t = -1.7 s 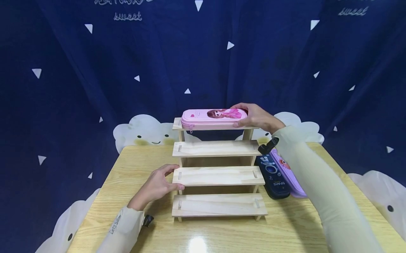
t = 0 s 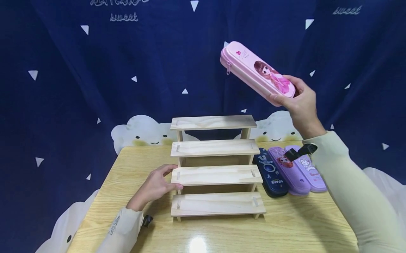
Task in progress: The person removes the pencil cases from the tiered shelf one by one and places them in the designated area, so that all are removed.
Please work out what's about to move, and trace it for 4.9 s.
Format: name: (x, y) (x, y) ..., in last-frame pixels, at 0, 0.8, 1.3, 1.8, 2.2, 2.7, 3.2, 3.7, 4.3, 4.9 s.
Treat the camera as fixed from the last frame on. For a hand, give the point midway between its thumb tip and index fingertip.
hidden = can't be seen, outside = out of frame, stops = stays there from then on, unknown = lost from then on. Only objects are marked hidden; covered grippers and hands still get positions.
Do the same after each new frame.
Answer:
pink pencil case with princess picture: (258, 72) (323, 75) (337, 99) (336, 121) (329, 134) (327, 149) (325, 156) (324, 159) stops
right hand: (278, 86) (339, 92) (350, 114) (349, 131) (343, 144) (340, 159) (339, 166) (338, 169) (337, 174) (335, 175)

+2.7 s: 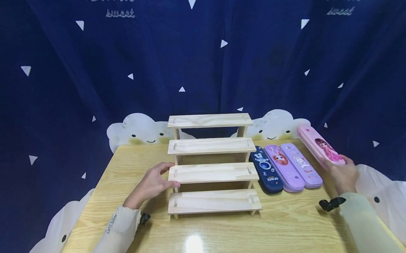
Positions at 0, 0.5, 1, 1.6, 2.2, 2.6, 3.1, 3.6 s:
pink pencil case with princess picture: (320, 147) (319, 154) (317, 156) stops
right hand: (333, 157) (332, 163) (331, 167) (330, 171) (328, 172) (329, 173) (330, 172) (334, 163)

